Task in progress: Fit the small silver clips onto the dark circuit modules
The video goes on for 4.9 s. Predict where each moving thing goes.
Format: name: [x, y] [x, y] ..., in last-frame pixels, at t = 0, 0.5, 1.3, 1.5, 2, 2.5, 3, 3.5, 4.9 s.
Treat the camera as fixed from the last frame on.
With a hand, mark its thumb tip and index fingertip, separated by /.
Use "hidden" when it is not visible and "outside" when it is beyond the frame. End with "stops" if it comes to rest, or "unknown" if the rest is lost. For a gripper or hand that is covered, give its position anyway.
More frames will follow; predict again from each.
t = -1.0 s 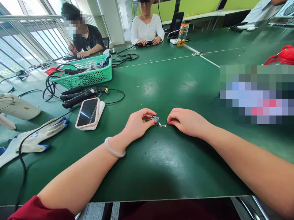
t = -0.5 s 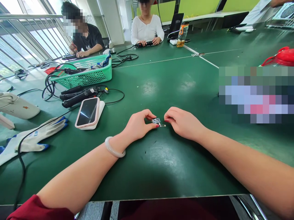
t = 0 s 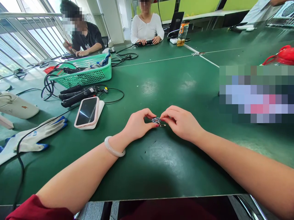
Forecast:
dark circuit module: [156, 120] [153, 120] [152, 112] [153, 115] [155, 118] [156, 119] [155, 116] [156, 118] [156, 122]
small silver clip: [160, 124] [159, 122] [160, 121] [160, 120] [160, 119] [160, 119] [158, 117] [159, 118] [159, 122]
left hand: [159, 125]/[155, 120] [155, 123]/[153, 119] [156, 117]/[153, 112] [156, 118]/[151, 114] [161, 123]/[154, 118] [161, 123]/[154, 119] [159, 121]/[153, 117] [159, 122]/[154, 118] [160, 129]/[155, 122]
right hand: [164, 119]/[161, 122] [161, 121]/[162, 125] [162, 120]/[159, 120] [157, 125]/[154, 123] [162, 119]/[160, 120] [163, 119]/[160, 121] [165, 122]/[161, 118] [165, 122]/[166, 126] [167, 120]/[167, 124]

